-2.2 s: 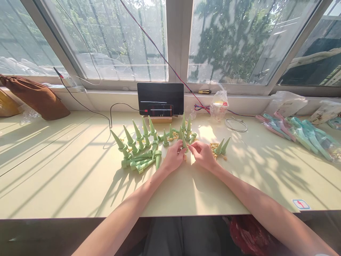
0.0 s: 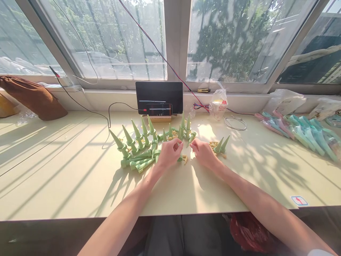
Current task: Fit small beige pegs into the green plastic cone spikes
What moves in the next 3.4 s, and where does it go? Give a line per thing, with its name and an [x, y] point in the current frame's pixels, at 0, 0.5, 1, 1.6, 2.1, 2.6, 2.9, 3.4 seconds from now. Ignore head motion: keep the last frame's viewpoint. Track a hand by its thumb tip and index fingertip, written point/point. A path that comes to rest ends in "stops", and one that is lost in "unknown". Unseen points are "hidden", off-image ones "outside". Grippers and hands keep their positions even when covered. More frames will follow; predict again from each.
small beige peg: hidden [194, 147] [194, 146] [186, 144] [184, 144] [185, 143] [190, 141] [190, 141]
left hand: [182, 144]/[182, 148] [182, 145]/[183, 149] [182, 144]/[183, 149] [183, 143]/[183, 147] [182, 144]/[183, 151] [181, 144]/[179, 151] [180, 145]/[179, 150] [183, 149]/[182, 155]
right hand: [192, 144]/[193, 149] [206, 146]/[204, 144] [197, 146]/[195, 148] [189, 147]/[187, 148] [186, 147]/[185, 148] [188, 146]/[186, 149] [191, 142]/[190, 145] [190, 142]/[190, 145]

